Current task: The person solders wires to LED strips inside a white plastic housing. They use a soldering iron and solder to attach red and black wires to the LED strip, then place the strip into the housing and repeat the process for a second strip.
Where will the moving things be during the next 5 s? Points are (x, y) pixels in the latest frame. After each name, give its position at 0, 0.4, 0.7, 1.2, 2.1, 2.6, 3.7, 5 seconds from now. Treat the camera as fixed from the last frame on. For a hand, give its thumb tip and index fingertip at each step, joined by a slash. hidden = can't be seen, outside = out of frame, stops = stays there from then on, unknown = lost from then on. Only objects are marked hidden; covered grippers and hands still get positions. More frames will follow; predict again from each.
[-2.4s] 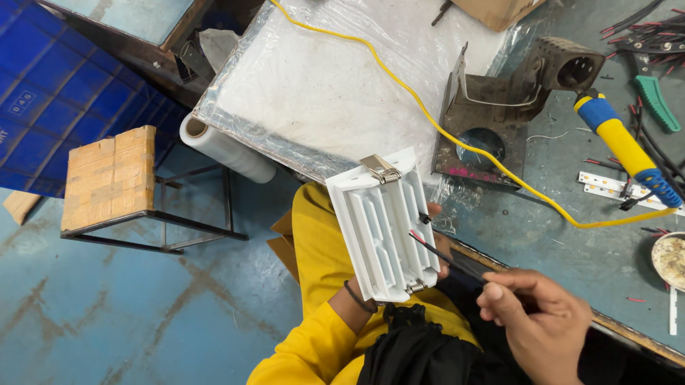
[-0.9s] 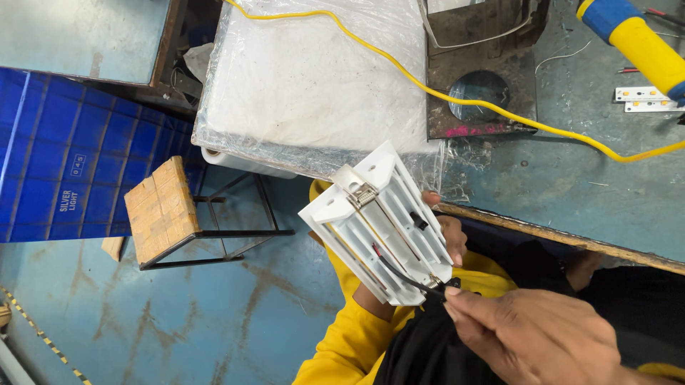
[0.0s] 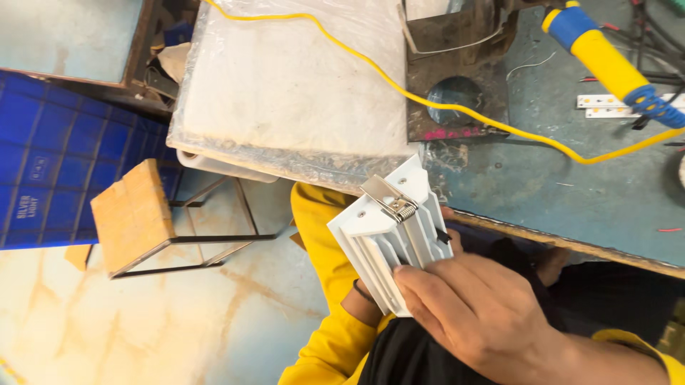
white plastic light housing: (387, 233) (445, 238) (409, 231) (403, 228) (358, 154) (360, 143) (371, 134) (361, 120)
black cable with red and black wire ends: hidden hidden (438, 263) (430, 259) (304, 172) (333, 155) (364, 108) (398, 128)
left hand: (403, 208)/(448, 200) (437, 220)/(474, 217) (422, 225)/(452, 215) (415, 233)/(434, 217) (332, 179)/(335, 155) (341, 169)/(341, 163) (358, 160)/(338, 135) (412, 126)/(418, 112)
right hand: (409, 287)/(408, 268) (412, 307)/(399, 312) (458, 265)/(451, 265) (455, 290)/(456, 281) (463, 95)/(470, 85) (451, 116)/(460, 106) (504, 170)/(508, 155) (518, 171)/(524, 137)

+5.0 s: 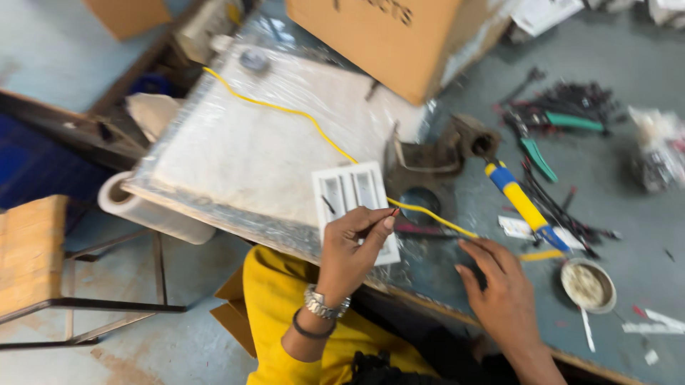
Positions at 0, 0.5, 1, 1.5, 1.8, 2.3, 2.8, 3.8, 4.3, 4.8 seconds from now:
white plastic light housing: (353, 205) (353, 205) (353, 205) (356, 226) (355, 223) (361, 243) (386, 261) (365, 257) stops
black cable with red and black wire ends: (377, 219) (377, 231) (394, 231) (370, 194) (363, 188) (372, 216) (386, 233) (422, 265) stops
left hand: (389, 220)/(393, 210) (404, 255)/(408, 248) (403, 234)/(408, 239) (369, 187)/(374, 191) (363, 174)/(373, 172) (383, 217)/(382, 219) (389, 237)/(390, 234) (430, 272)/(425, 268) stops
right hand: (458, 268)/(464, 243) (454, 278)/(460, 258) (417, 240)/(416, 227) (379, 282)/(372, 254) (380, 259)/(358, 246) (410, 255)/(390, 256) (436, 256)/(422, 258) (444, 275)/(444, 270) (462, 266)/(454, 255) (449, 272)/(445, 267)

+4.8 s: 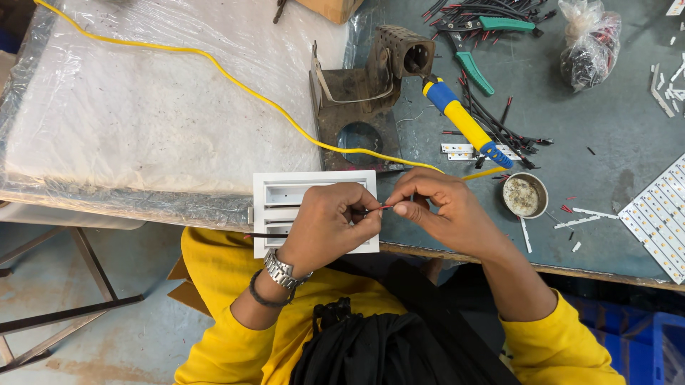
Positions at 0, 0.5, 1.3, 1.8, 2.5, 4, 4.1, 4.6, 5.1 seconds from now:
round metal flux tin: (524, 196) (524, 196) (524, 196) (524, 196) (524, 196) (514, 234) (467, 248) (420, 203) (413, 205)
left hand: (380, 217)/(372, 212) (381, 218)/(372, 214) (369, 211)/(366, 210) (369, 211)/(362, 209) (374, 214)/(367, 213) (358, 216)/(359, 208) (363, 213)/(362, 207) (379, 214)/(373, 210) (383, 213)/(371, 212)
right hand: (395, 209)/(391, 204) (395, 208)/(390, 206) (404, 200)/(394, 191) (383, 211)/(382, 202) (389, 209)/(386, 205) (482, 260)/(587, 218) (448, 274)/(499, 219) (407, 228)/(468, 192) (404, 226)/(456, 202)

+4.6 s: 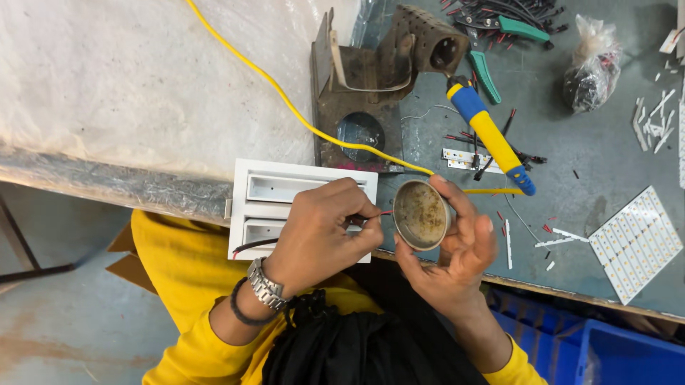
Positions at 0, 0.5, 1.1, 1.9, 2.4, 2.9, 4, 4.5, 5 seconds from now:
right hand: (399, 236)/(486, 219) (395, 233)/(473, 228) (392, 231)/(469, 225) (401, 225)/(482, 219) (399, 225)/(474, 221) (399, 229)/(471, 223) (408, 230)/(484, 213) (408, 234)/(494, 207) (403, 232)/(488, 207)

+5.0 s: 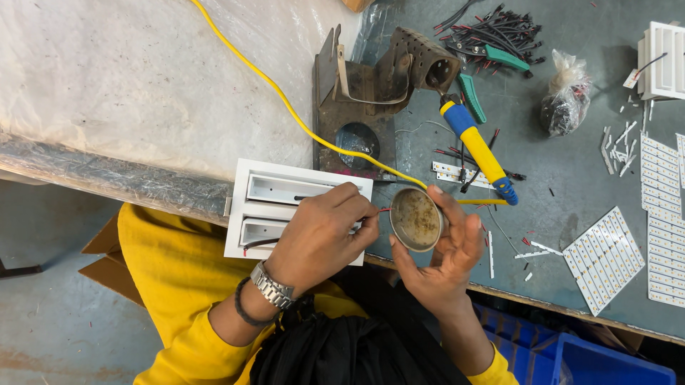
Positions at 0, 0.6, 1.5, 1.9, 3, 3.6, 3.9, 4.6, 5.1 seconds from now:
black cable with red and black wire ends: (370, 214) (368, 215) (368, 214) (359, 215) (271, 208) (266, 208) (269, 210) (278, 208) (286, 205)
round metal flux tin: (415, 219) (409, 214) (413, 214) (478, 246) hidden (524, 224) stops
white LED strip: (459, 170) (459, 170) (459, 170) (459, 170) (459, 170) (463, 191) (451, 234) (444, 241) (447, 235)
white LED strip: (464, 180) (464, 180) (464, 180) (464, 180) (464, 180) (472, 201) (465, 241) (463, 249) (475, 236)
left hand: (373, 221)/(370, 217) (371, 222)/(364, 220) (373, 220)/(367, 218) (364, 219)/(360, 214) (262, 226)/(261, 217) (259, 229)/(257, 220) (260, 225)/(255, 218) (274, 221)/(265, 218) (288, 218)/(282, 211)
right hand: (394, 239)/(476, 217) (391, 235)/(463, 212) (393, 235)/(469, 212) (452, 262)/(540, 233) (474, 180)/(474, 150) (474, 209)/(475, 168) (469, 239)/(472, 203) (451, 247)/(429, 209) (462, 237)/(438, 221)

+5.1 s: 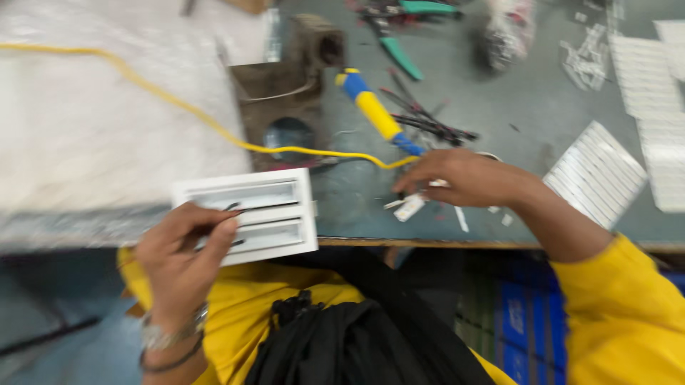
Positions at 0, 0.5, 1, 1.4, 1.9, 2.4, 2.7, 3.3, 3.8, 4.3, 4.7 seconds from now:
black cable with red and black wire ends: (229, 210) (222, 206) (232, 209) (228, 211) (225, 215) (229, 213) (241, 214) (245, 214) (243, 213) (247, 214) (249, 214)
white LED strip: (405, 200) (461, 172) (538, 134) (624, 91) (303, 209) (295, 192) (295, 201) (294, 209) (295, 207) stops
left hand: (234, 221)/(228, 215) (233, 207)/(233, 199) (237, 217)/(236, 209) (225, 227)/(223, 216) (239, 231)/(237, 227) (243, 227)/(240, 219) (262, 230)/(254, 229) (268, 229)/(259, 227) (268, 229)/(262, 225) (270, 230)/(263, 225) (271, 227)/(267, 221)
right hand: (424, 198)/(396, 189) (467, 191)/(445, 181) (587, 60)/(608, 24) (642, 94)/outside (335, 203)/(329, 183) (319, 193)/(315, 171) (316, 204)/(311, 185) (310, 214)/(309, 194) (310, 213)/(309, 189) stops

